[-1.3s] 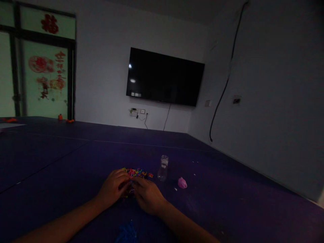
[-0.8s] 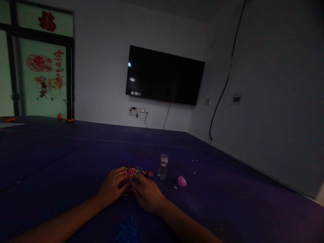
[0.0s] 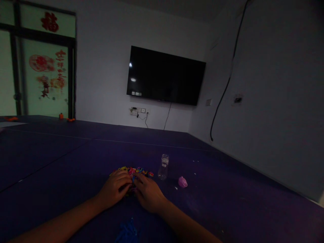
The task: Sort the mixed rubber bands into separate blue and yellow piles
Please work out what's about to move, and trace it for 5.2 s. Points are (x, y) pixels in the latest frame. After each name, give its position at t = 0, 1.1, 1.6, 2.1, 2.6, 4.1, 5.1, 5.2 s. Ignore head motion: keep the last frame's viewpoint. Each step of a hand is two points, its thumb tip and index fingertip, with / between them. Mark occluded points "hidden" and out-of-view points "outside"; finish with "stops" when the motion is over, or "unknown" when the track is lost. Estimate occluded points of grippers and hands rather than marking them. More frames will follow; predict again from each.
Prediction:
small bunch of blue rubber bands: (134, 178) (137, 179) (142, 173) (139, 174) (137, 177) (138, 178) (140, 177) (137, 178)
left hand: (129, 184)/(133, 185) (128, 189)/(137, 188) (129, 187)/(138, 179) (132, 186)/(136, 178) (130, 185)/(133, 182) stops
right hand: (136, 192)/(131, 184) (138, 189)/(133, 186) (143, 182)/(139, 177) (136, 187)/(135, 177) (135, 188)/(134, 187) (135, 188)/(133, 182) (138, 185)/(136, 186) (138, 186)/(135, 186)

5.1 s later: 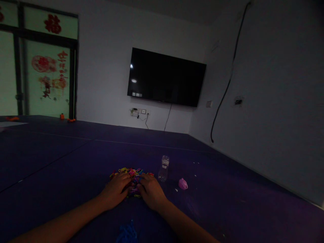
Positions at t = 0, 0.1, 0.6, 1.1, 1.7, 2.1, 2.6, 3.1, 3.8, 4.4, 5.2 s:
left hand: (128, 188)/(135, 182) (128, 188)/(135, 182) (128, 188)/(135, 185) (129, 186)/(136, 181) (131, 190)/(139, 183) (131, 189)/(140, 186) (130, 186)/(138, 182) (129, 184)/(136, 177) (129, 185)/(137, 178) (129, 186)/(137, 179) (130, 187)/(138, 176)
right hand: (138, 186)/(136, 187) (138, 187)/(134, 187) (137, 189)/(135, 191) (137, 189)/(134, 189) (136, 189)/(135, 193) (137, 189)/(135, 192) (138, 188)/(134, 188) (138, 188)/(133, 186) (137, 189)/(132, 186) (137, 190)/(133, 187) (136, 192)/(133, 178)

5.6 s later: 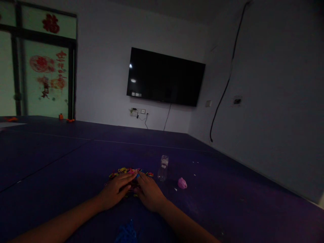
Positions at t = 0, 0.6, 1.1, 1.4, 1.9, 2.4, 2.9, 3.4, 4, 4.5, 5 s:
left hand: (129, 186)/(138, 176) (130, 187)/(133, 188) (131, 191)/(135, 195) (128, 185)/(135, 185) (128, 184)/(136, 181) (129, 184)/(136, 180) (130, 187)/(137, 183) (130, 188)/(137, 184) (128, 183)/(136, 177) (126, 179)/(131, 174) (127, 181)/(132, 178)
right hand: (136, 191)/(133, 176) (138, 189)/(135, 173) (138, 189)/(133, 175) (138, 188)/(133, 180) (138, 188)/(131, 181) (138, 189)/(132, 181) (137, 191)/(133, 180) (137, 191)/(132, 180) (141, 186)/(138, 175) (137, 185)/(138, 176) (136, 187)/(134, 188)

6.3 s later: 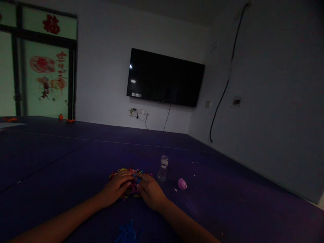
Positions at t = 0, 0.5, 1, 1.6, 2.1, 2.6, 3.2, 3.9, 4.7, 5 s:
left hand: (128, 183)/(135, 180) (129, 182)/(137, 178) (129, 183)/(136, 179) (128, 183)/(138, 179) (129, 184)/(139, 178) (128, 185)/(138, 177) (129, 187)/(139, 179) (130, 186)/(140, 180) (127, 182)/(137, 173) (128, 183)/(137, 173)
right hand: (138, 187)/(134, 186) (137, 188)/(134, 189) (138, 188)/(134, 189) (138, 187)/(135, 189) (137, 187)/(135, 187) (136, 189)/(134, 178) (136, 190)/(134, 179) (136, 192)/(133, 175) (135, 189)/(132, 177) (136, 189)/(133, 178)

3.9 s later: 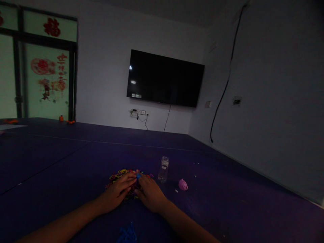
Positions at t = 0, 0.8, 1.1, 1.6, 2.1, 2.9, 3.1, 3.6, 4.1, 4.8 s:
small bunch of blue rubber bands: (138, 176) (137, 177) (137, 176) (136, 177) (134, 182) stops
left hand: (130, 187)/(141, 182) (128, 184)/(138, 174) (128, 184)/(137, 174) (129, 185)/(136, 172) (129, 184)/(134, 172) (127, 181)/(132, 174) stops
right hand: (137, 193)/(134, 177) (136, 191)/(133, 179) (137, 190)/(133, 179) (136, 190)/(133, 181) (135, 194)/(130, 185) (135, 193)/(131, 187) (135, 193)/(131, 186) (135, 193)/(131, 186) (135, 194)/(131, 187) (135, 194)/(131, 189)

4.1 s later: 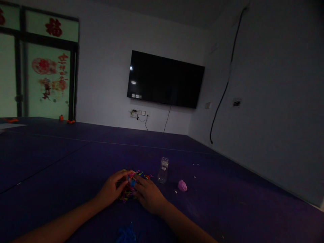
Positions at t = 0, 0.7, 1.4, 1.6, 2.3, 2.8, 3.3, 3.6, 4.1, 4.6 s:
small bunch of blue rubber bands: (133, 183) (132, 183) (133, 183) (132, 184) (132, 186) (143, 174) (143, 174) (142, 174) (138, 177) (140, 177)
left hand: (127, 181)/(133, 173) (126, 181)/(134, 175) (127, 183)/(134, 177) (127, 185)/(134, 178) (126, 189)/(136, 180) (127, 185)/(133, 182) (133, 197)/(143, 191) (133, 197)/(142, 190) stops
right hand: (134, 195)/(131, 188) (135, 194)/(131, 190) (135, 194)/(130, 187) (135, 194)/(129, 187) (134, 197)/(130, 191) (144, 182)/(142, 181) (143, 183)/(140, 176) (143, 182)/(140, 174) (140, 187)/(135, 185) (146, 188)/(140, 184)

